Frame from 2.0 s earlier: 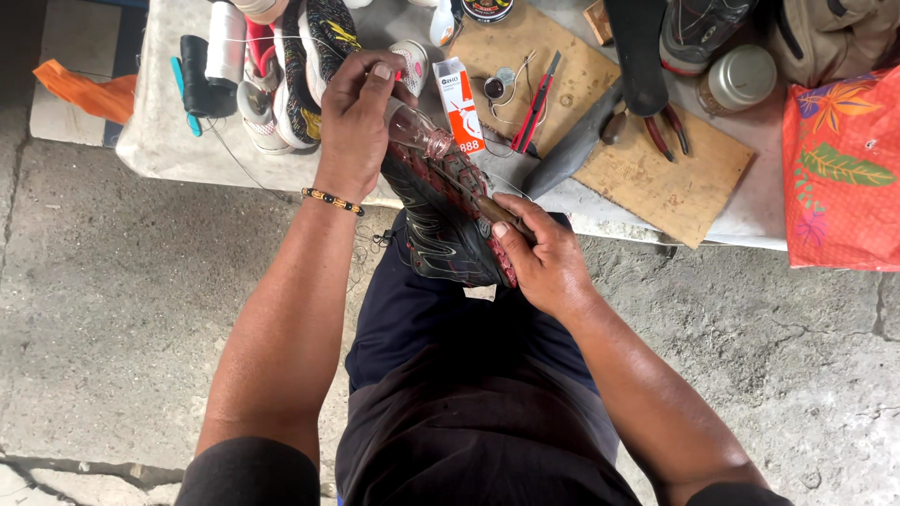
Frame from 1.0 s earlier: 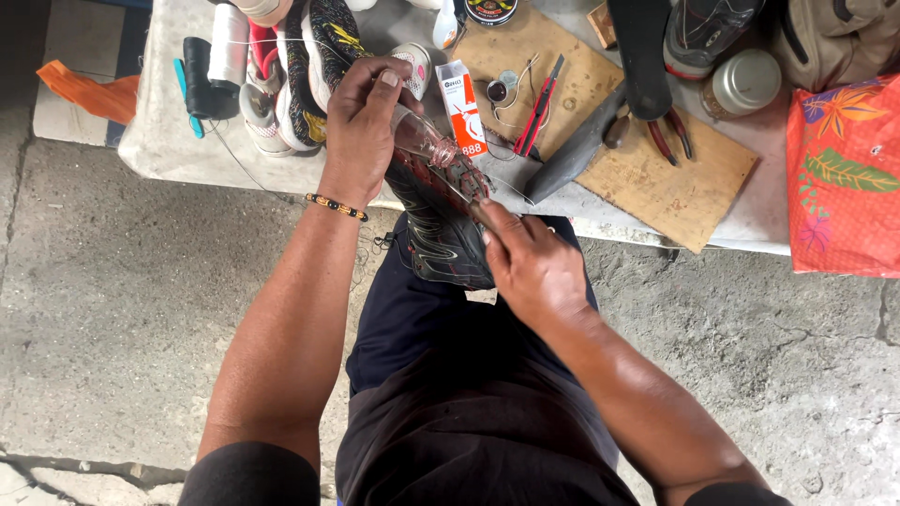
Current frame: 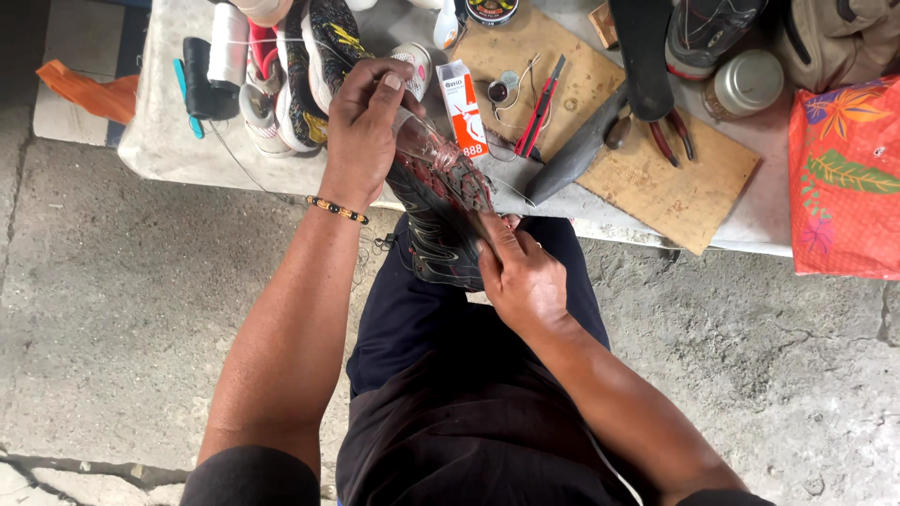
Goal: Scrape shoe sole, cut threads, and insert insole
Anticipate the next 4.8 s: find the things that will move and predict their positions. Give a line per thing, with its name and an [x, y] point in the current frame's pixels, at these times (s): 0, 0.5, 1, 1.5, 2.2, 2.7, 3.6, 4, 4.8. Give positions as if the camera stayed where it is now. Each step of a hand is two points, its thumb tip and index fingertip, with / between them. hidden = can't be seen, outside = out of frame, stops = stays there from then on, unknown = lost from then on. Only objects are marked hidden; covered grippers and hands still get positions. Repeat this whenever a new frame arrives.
black trail shoe with red sole: [442, 215] [439, 215] [441, 214] [442, 215] [467, 208] stops
small clear glass bottle: [420, 139] [418, 139] [421, 140] [420, 139] [452, 78] [551, 175] [585, 160] [561, 123] [544, 120]
small dark bottle cap: [498, 93] [498, 93] [498, 93] [498, 93] [498, 93] [498, 93] [523, 72] [538, 61] [553, 93]
wooden-handled awl: [475, 222] [483, 220] [484, 223] [502, 237] [574, 195] [566, 131] [599, 103] [597, 79] [578, 73]
left hand: [396, 72]/[409, 74] [396, 73]/[411, 75] [397, 71]/[412, 73] [398, 72]/[413, 74] [425, 36]/[445, 50] [538, 141]/[552, 147] [501, 64]/[500, 58] [536, 46]/[531, 43] [552, 99]/[555, 80]
right hand: [483, 245]/[486, 212] [492, 238]/[493, 205] [489, 242]/[491, 205] [505, 257]/[509, 222] [587, 216]/[571, 193] [533, 197]/[557, 166] [556, 162]/[581, 142] [545, 136]/[579, 105] [525, 135]/[553, 112]

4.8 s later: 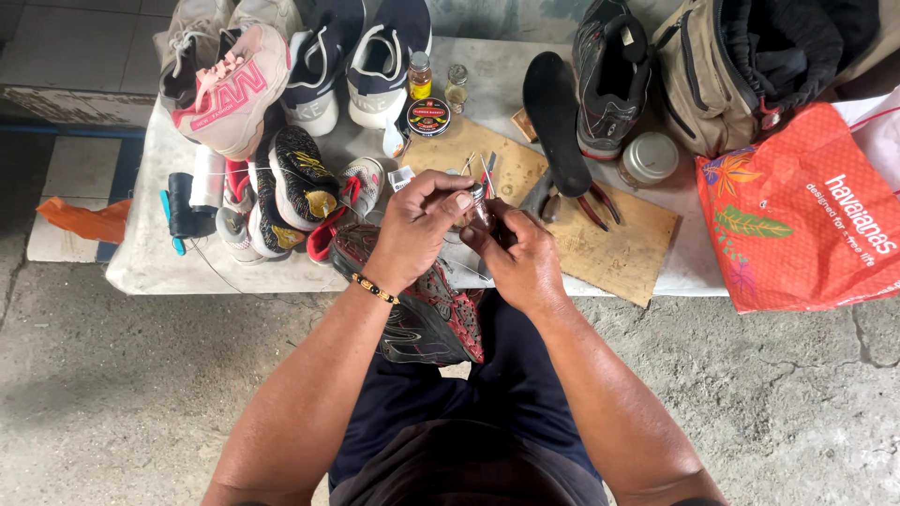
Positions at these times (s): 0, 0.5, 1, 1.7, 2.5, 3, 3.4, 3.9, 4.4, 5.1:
black trail shoe with red sole: [422, 309] [422, 309] [422, 309] [422, 309] [422, 309] [422, 309] [396, 304] [399, 299] [396, 310] [396, 310]
small clear glass bottle: [474, 215] [464, 221] [467, 226] [362, 123] [359, 137] stops
small dark bottle cap: [475, 194] [471, 198] [458, 207] [403, 161] [354, 121] stops
wooden-handled awl: [489, 180] [480, 208] [483, 194] [506, 201] [501, 170] [495, 194] stops
red utility knife: [488, 166] [488, 166] [488, 166] [488, 166] [488, 166] [488, 166] [488, 166] [488, 166] [488, 166] [482, 215]
left hand: [474, 200]/[475, 185] [470, 207]/[469, 191] [464, 219]/[462, 185] [365, 134]/[361, 109] [351, 138]/[337, 92] [353, 254]/[333, 228] [368, 268]/[322, 232] [293, 180]/[300, 183] [317, 213]/[318, 205] [356, 234]/[346, 240]
right hand: [458, 229]/[480, 208] [460, 234]/[473, 218] [465, 252]/[483, 219] [493, 238]/[499, 203] [487, 203]/[496, 166] [473, 285]/[471, 264] [454, 332]/[457, 307] [456, 320]/[454, 297] [473, 235]/[473, 224] [490, 230]/[487, 221]

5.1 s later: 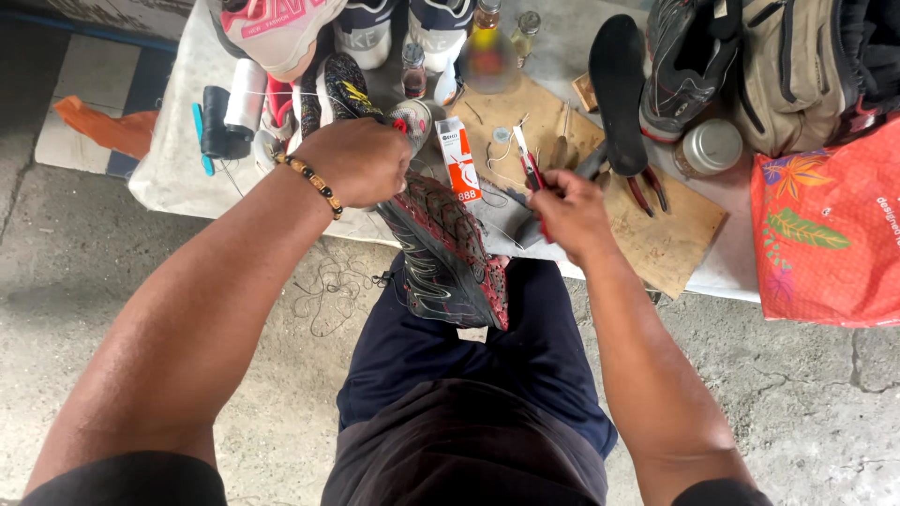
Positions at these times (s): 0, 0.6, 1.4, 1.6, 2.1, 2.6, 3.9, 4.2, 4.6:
red utility knife: [533, 176] [432, 215] [430, 208] [429, 211] [428, 208] [424, 205] [530, 149] [548, 165] [548, 165]
left hand: [400, 175]/[388, 181] [398, 176]/[388, 173] [409, 168]/[395, 168] [401, 175]/[387, 167] [397, 175]/[389, 172] [401, 180]/[389, 178] [388, 202]/[357, 182] [407, 197]/[384, 195] [378, 212]/[374, 202]
right hand: [536, 193]/[533, 184] [450, 228]/[441, 204] [440, 218]/[432, 193] [438, 222]/[429, 197] [439, 219]/[431, 194] [438, 217]/[430, 193] [527, 154]/[531, 134] [516, 208]/[518, 186] [517, 284]/[525, 266]

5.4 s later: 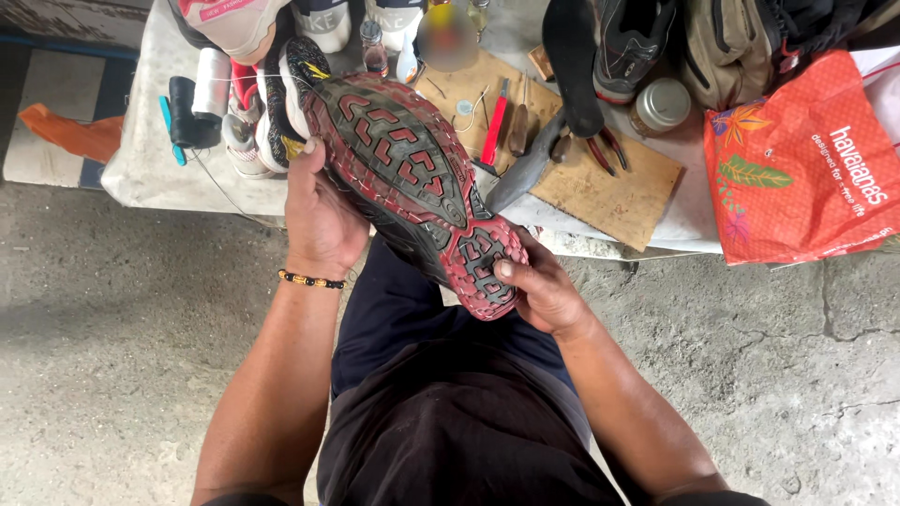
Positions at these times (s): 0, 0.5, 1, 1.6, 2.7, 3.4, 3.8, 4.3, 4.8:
black trail shoe with red sole: [411, 190] [447, 141] [443, 135] [431, 147] [428, 140] [425, 146] [428, 151] [444, 159] [434, 191]
left hand: [317, 136]/[341, 124] [451, 214]/[417, 160] [461, 225]/[422, 157] [456, 224]/[420, 154] [447, 223]/[420, 147] [443, 214]/[410, 155] [447, 213]/[413, 153] [447, 204]/[408, 152] [424, 201]/[388, 170]
right hand: [497, 266]/[484, 219] [494, 251]/[535, 187] [494, 255]/[544, 190] [484, 274]/[539, 193] [485, 273]/[540, 192] [475, 268]/[527, 189] [481, 267]/[528, 193] [493, 259]/[537, 193] [497, 274]/[539, 211]

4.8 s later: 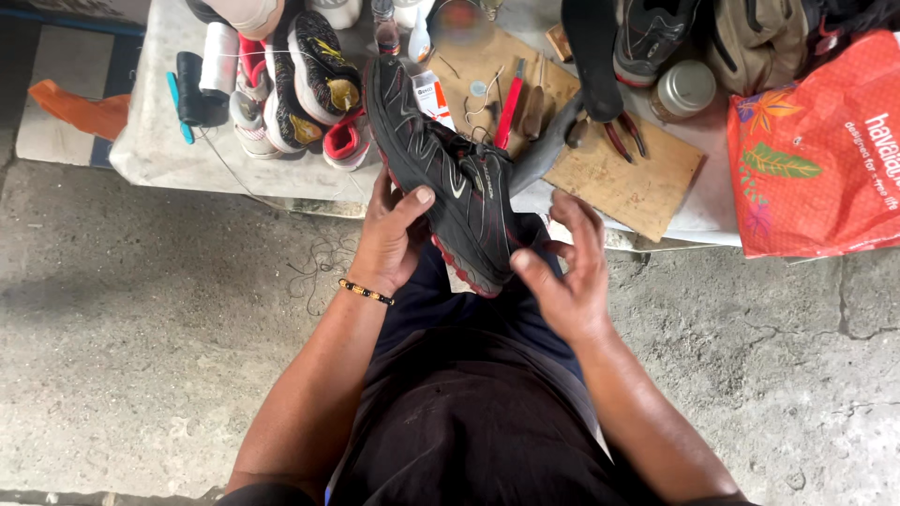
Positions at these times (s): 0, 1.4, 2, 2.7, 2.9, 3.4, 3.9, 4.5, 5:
black trail shoe with red sole: [444, 176] [493, 200] [456, 204] [438, 221] [424, 219] [421, 216] [428, 212] [431, 224] [437, 241]
left hand: [435, 186]/[398, 154] [411, 177]/[389, 148] [395, 161]/[469, 182] [448, 214]/[478, 236] [457, 247]/[477, 253] [442, 198]/[441, 191] [455, 200]/[449, 197] [455, 195]/[451, 194] [461, 210]/[453, 239]
right hand: [507, 263]/[553, 199] [522, 168]/[546, 154] [490, 255]/[486, 224] [539, 205]/[538, 160] [538, 215]/[538, 169] [549, 233]/[554, 184] [505, 194]/[473, 209] [503, 189]/[478, 224] [522, 187]/[494, 216]

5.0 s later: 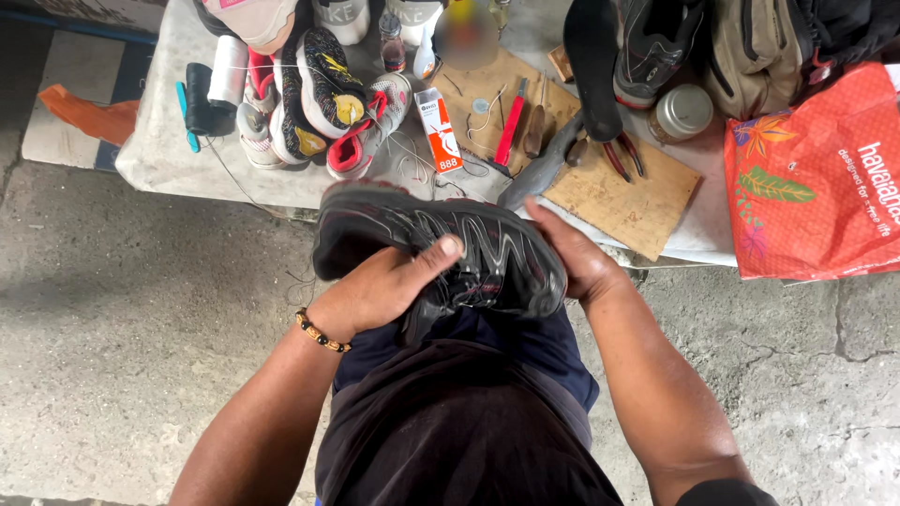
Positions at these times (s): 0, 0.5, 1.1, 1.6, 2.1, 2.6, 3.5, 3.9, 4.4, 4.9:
black trail shoe with red sole: [439, 256] [464, 259] [465, 245] [471, 236] [486, 239] [476, 246] [456, 235] [447, 241] [447, 244] [467, 247]
black insole: [592, 65] [592, 65] [592, 65] [593, 56] [592, 29] [613, 23] [524, 29] [427, 166] [424, 242] [462, 250]
left hand: [465, 229]/[455, 255] [503, 234]/[478, 251] [465, 247]/[459, 231] [482, 245]/[461, 228] [474, 230]/[458, 212] [499, 153]/[492, 134] [476, 107]/[484, 30] [395, 215]/[406, 145] [390, 247]/[376, 247] [454, 261]/[445, 238]
right hand: [524, 205]/[495, 232] [520, 203]/[527, 215] [565, 146]/[571, 134] [595, 127]/[602, 113] [609, 93]/[605, 79] [619, 98]/[617, 81] [490, 184]/[506, 159] [496, 222]/[495, 201] [496, 230]/[491, 204] [495, 236]/[493, 206]

